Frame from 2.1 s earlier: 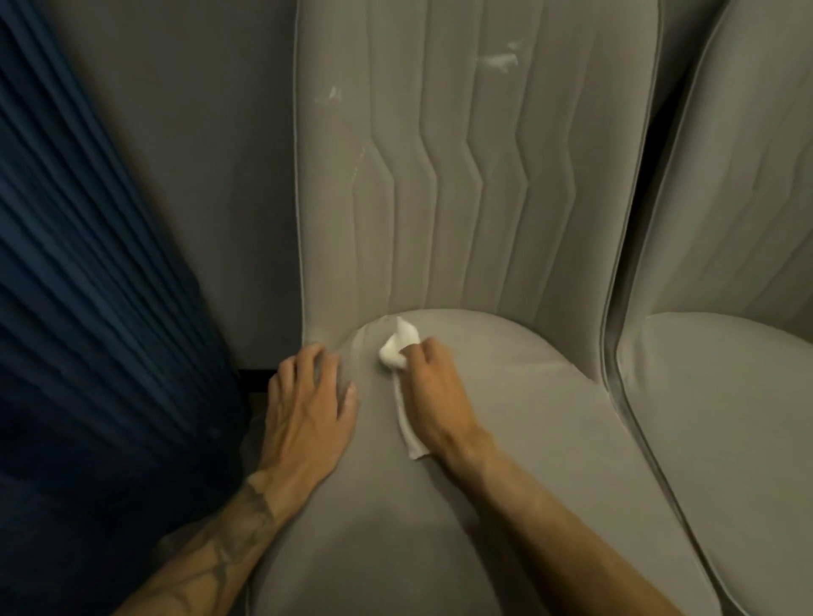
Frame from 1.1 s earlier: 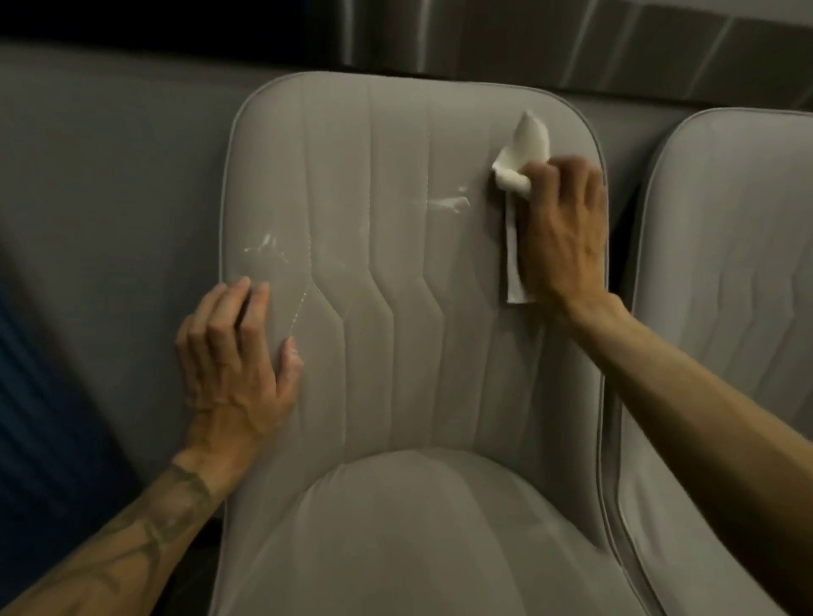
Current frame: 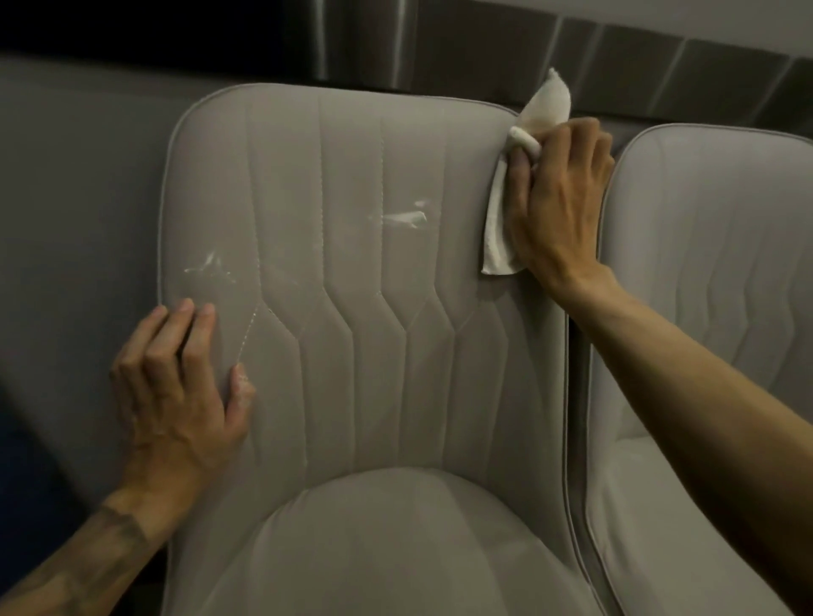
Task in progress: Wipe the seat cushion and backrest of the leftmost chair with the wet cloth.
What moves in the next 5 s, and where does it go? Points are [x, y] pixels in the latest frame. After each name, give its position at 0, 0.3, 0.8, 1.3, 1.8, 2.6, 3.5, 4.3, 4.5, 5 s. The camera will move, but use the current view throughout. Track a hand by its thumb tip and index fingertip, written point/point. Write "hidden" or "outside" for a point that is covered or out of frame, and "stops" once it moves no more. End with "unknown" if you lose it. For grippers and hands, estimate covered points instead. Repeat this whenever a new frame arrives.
white wet cloth: [514, 171] [498, 191] [498, 178] [497, 218] [501, 230] [501, 467] [461, 208] [421, 187] [398, 238] [385, 220]
left hand: [229, 361]/[194, 306] [229, 361]/[193, 306] [232, 359]/[194, 304] [236, 360]/[200, 306] [243, 363]/[207, 307] [248, 366]/[213, 311] [234, 366]/[199, 311] stops
right hand: [525, 146]/[542, 151] [500, 163]/[503, 155] [502, 165]/[511, 142] [501, 197]/[527, 196] [507, 209]/[531, 206] [499, 445]/[494, 423] [464, 185]/[485, 174] [430, 160]/[451, 155] [402, 224]/[421, 212] [386, 202]/[405, 184]

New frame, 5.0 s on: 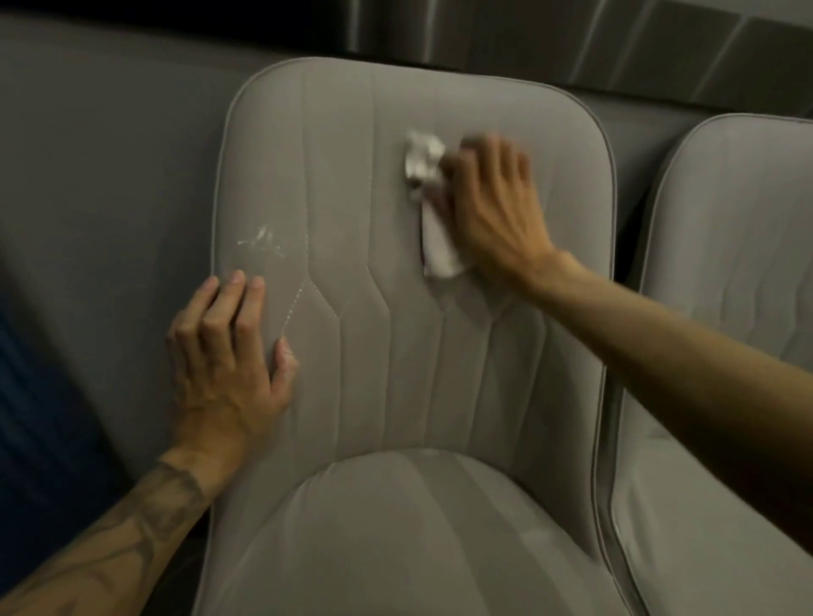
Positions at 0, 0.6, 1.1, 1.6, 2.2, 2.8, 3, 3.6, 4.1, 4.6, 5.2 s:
white wet cloth: [429, 201] [432, 198] [440, 266] [423, 382] [418, 381] [430, 217] [375, 310] [365, 141] [344, 140] [358, 282] [343, 425]
right hand: [433, 182]/[452, 164] [446, 182]/[466, 171] [449, 254]/[468, 244] [426, 362]/[436, 345] [423, 362]/[425, 342] [451, 197]/[472, 192] [380, 293]/[394, 275] [381, 115]/[404, 115] [359, 117]/[383, 123] [364, 273]/[382, 265] [343, 408]/[344, 388]

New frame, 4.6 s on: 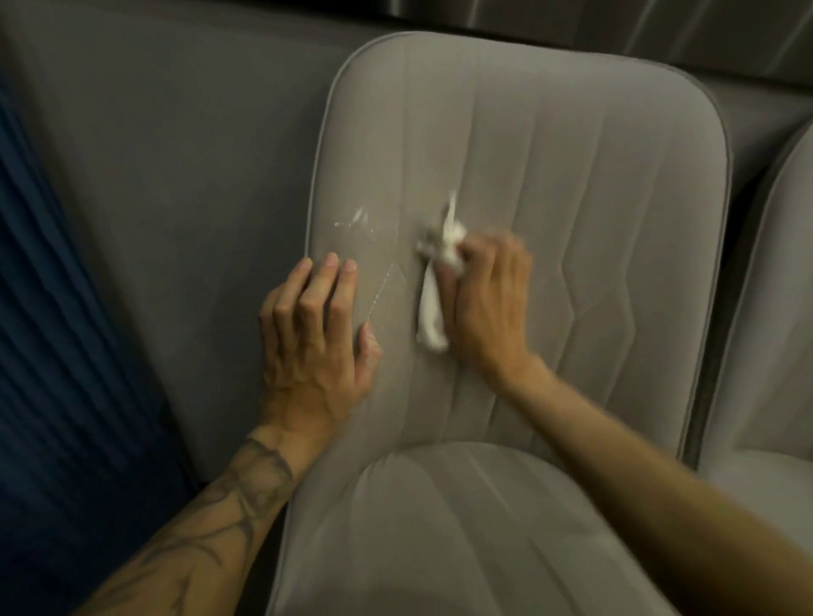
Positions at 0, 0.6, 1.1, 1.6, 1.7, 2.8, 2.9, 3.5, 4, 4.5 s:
white wet cloth: [438, 269] [410, 415] [416, 281] [372, 122] [366, 108] [320, 222] [343, 146] [289, 278] [291, 414] [262, 572]
left hand: [356, 319]/[333, 261] [355, 317]/[333, 260] [354, 319]/[334, 262] [345, 350]/[332, 297] [328, 411]/[307, 353] [312, 533]/[279, 488] [311, 530]/[277, 486] [311, 533]/[277, 484] [315, 531]/[276, 493] outside/[248, 585]
right hand: [446, 260]/[465, 252] [411, 398]/[412, 377] [429, 261]/[446, 251] [383, 88]/[409, 88] [379, 72]/[403, 79] [319, 188]/[347, 182] [352, 106]/[378, 114] [296, 259]/[321, 251] [293, 388]/[313, 371] [265, 552]/[287, 531]

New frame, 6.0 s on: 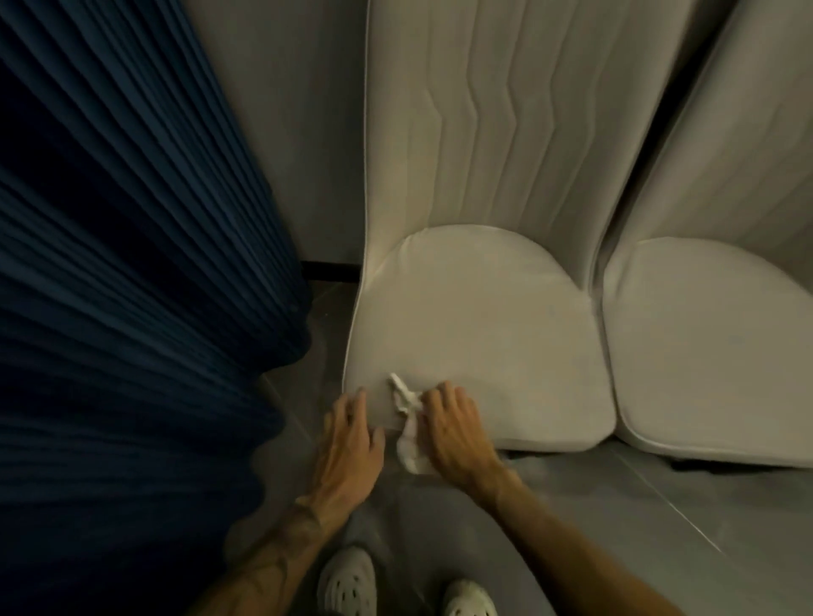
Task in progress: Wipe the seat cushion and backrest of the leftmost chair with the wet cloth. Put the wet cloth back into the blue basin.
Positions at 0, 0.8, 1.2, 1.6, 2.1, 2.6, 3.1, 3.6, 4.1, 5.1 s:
white wet cloth: [412, 425] outside outside hidden hidden hidden hidden hidden outside outside
left hand: [377, 427]/[362, 388] outside/[807, 340] outside unknown
right hand: [425, 420]/[429, 417] outside outside unknown

